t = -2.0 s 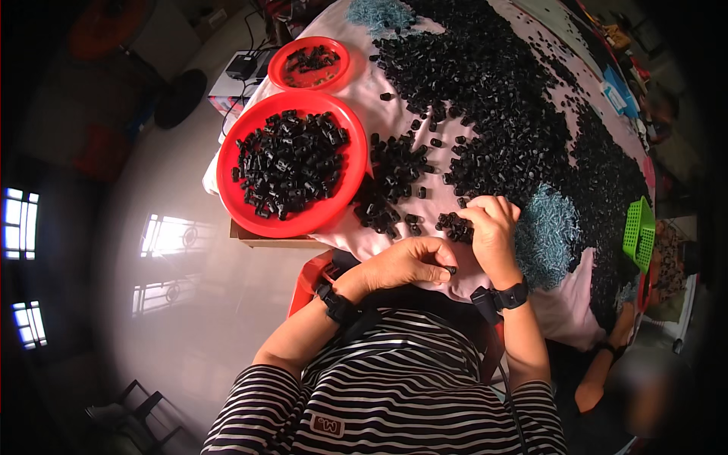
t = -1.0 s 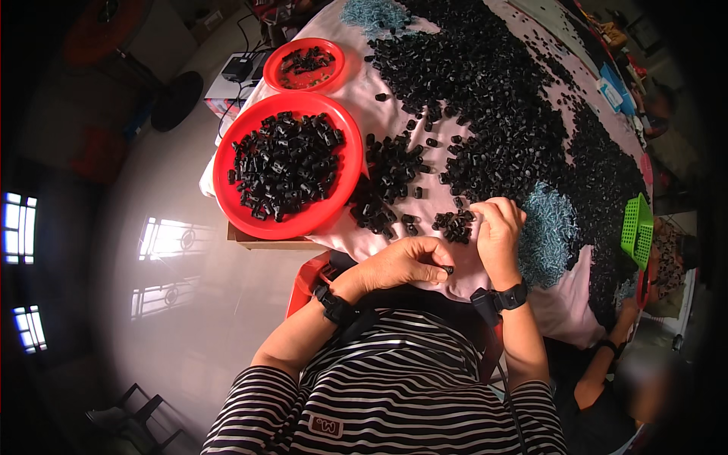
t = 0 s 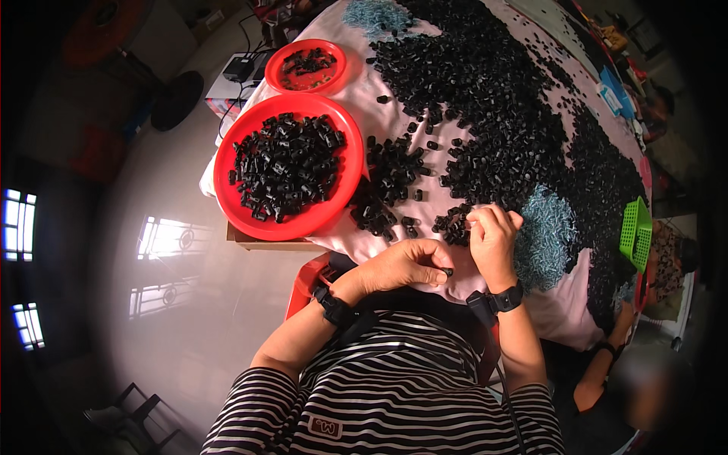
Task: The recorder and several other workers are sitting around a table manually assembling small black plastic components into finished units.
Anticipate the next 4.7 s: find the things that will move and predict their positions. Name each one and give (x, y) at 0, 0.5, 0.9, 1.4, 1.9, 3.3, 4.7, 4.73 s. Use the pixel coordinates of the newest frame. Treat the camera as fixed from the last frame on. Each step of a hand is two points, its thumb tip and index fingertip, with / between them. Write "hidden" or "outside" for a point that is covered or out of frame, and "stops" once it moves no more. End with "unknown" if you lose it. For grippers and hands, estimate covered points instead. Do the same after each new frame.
right hand: (479, 220)/(473, 214) (469, 199)/(466, 192) (482, 209)/(472, 197) (489, 212)/(477, 198) (474, 217)/(478, 212) (475, 208)/(473, 204) (453, 196)/(456, 190) (451, 196)/(454, 190)

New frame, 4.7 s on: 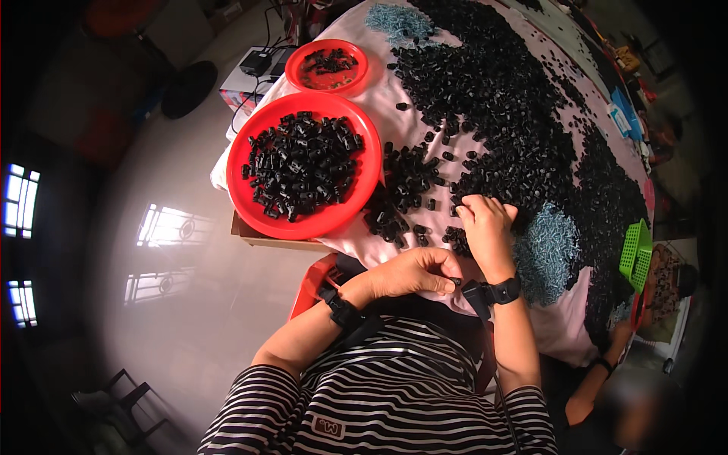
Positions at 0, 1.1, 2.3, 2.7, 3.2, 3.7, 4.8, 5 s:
black cylindrical plastic housing: (455, 281) (455, 282) (458, 323) (451, 310) (456, 294) (461, 286) (460, 291) (463, 294)
small black plastic cap: hidden hidden hidden hidden (488, 239) (480, 286) (464, 288) hidden
right hand: (462, 207)/(466, 201) (462, 201)/(457, 186) (493, 236)/(492, 228) (480, 236)/(482, 230) (493, 246)/(495, 237) (483, 288)/(485, 276) (460, 306)/(468, 282) (457, 311)/(470, 288)

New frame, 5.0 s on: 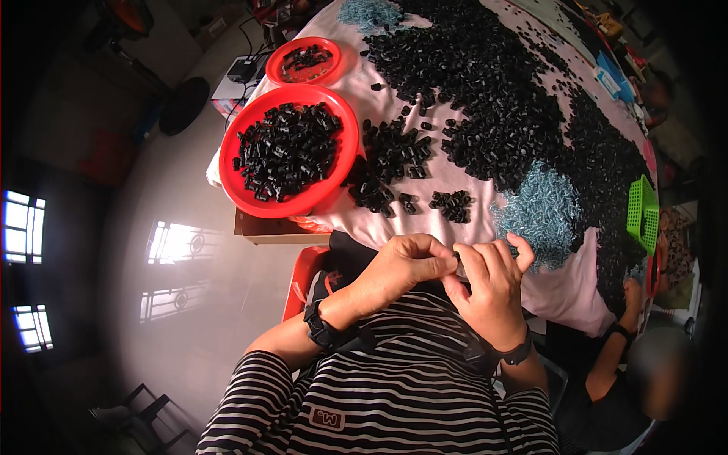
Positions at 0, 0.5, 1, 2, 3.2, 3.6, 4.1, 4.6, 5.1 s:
left hand: (451, 264)/(449, 263) (450, 251)/(451, 265) (447, 256)/(447, 276) (445, 251)/(447, 265) (447, 251)/(452, 263) (448, 254)/(453, 263) (448, 253)/(452, 263) (448, 249)/(452, 260) (447, 246)/(451, 259)
right hand: (452, 275)/(460, 248) (446, 269)/(459, 250) (446, 272)/(458, 261) (438, 272)/(452, 255) (474, 208)/(475, 202) (477, 198)/(479, 196) (468, 200)/(470, 198) (467, 202)/(468, 197) (485, 199)/(485, 194)

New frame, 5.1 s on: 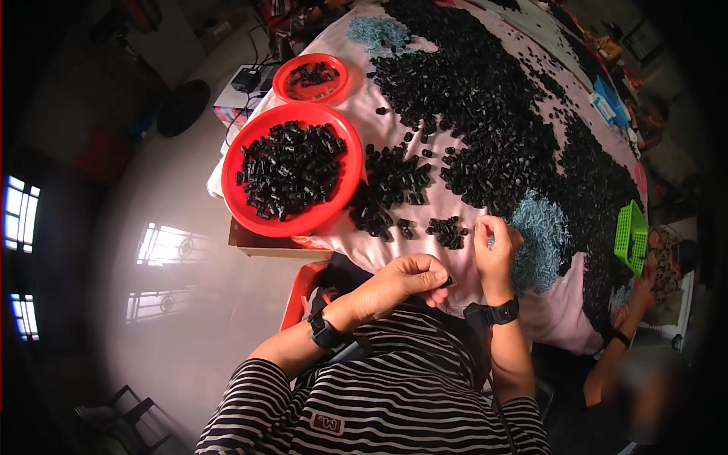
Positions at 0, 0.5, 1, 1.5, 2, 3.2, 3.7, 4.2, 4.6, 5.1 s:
small black plastic cap: hidden hidden (482, 253) (479, 257) (479, 263) (455, 272) hidden hidden hidden hidden
left hand: (441, 271)/(444, 283) (442, 274)/(447, 285) (443, 272)/(448, 286) (442, 273)/(446, 284) (441, 273)/(454, 275) (446, 275)/(450, 281) (447, 275)/(451, 285) (445, 278)/(446, 286) (446, 278)/(447, 292) (446, 277)/(442, 298)
right hand: (478, 226)/(478, 221) (483, 243)/(480, 235) (486, 256)/(484, 245) (483, 262)/(481, 250) (481, 266)/(481, 255) (449, 290)/(458, 260) (445, 288)/(456, 266) (440, 292)/(453, 279) (444, 292)/(459, 294) (441, 293)/(454, 297)

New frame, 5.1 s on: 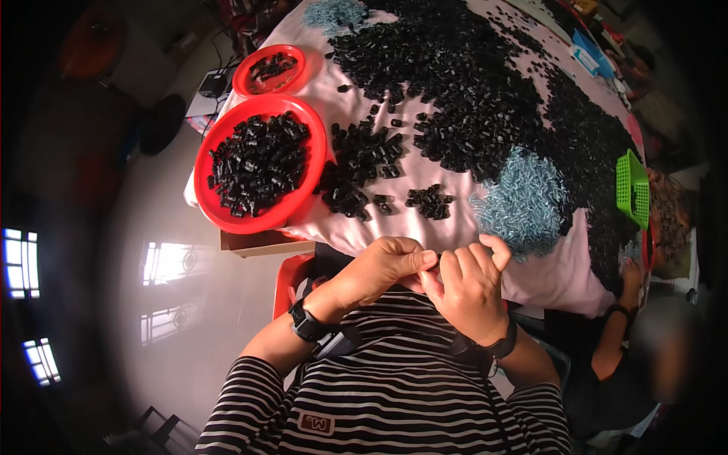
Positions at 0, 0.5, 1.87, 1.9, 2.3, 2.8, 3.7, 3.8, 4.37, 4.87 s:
left hand: (432, 250)/(433, 273) (435, 250)/(434, 270) (401, 222)/(412, 238) (399, 221)/(410, 237) (385, 206)/(384, 196) (394, 214)/(391, 204) (437, 235)/(443, 237) (436, 236)/(443, 237) (431, 242)/(431, 243) (431, 245)/(431, 248)
right hand: (431, 268)/(445, 271) (431, 267)/(445, 271) (510, 194)/(513, 187) (509, 194)/(512, 187) (520, 195)/(521, 192) (500, 210)/(501, 208) (465, 226)/(463, 221) (466, 228)/(463, 222) (474, 224)/(473, 217) (501, 220)/(503, 210)

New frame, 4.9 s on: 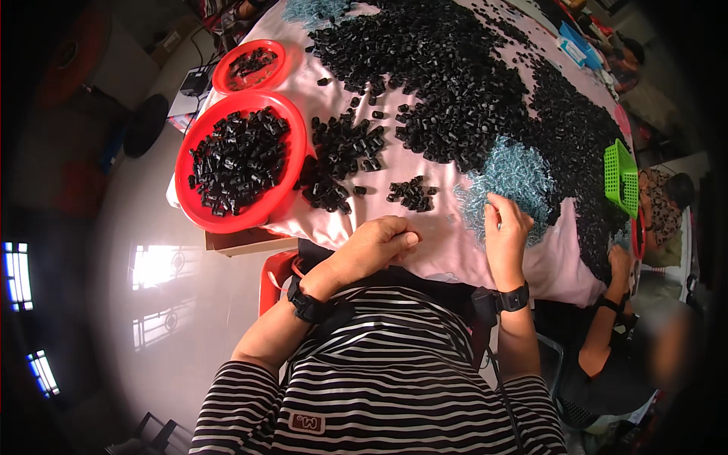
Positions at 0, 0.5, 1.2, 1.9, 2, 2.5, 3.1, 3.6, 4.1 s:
thin light blue pin: hidden (458, 223) (460, 216) (439, 232) (437, 234) (430, 241) (429, 238) (424, 234) (423, 235)
right hand: (487, 210)/(488, 201) (464, 224)/(471, 225) (467, 218)/(466, 208) (442, 236)/(444, 228) (442, 238)/(441, 228) (437, 245)/(433, 236) (439, 232)/(441, 230) (432, 234)/(427, 225) (433, 235)/(431, 229)

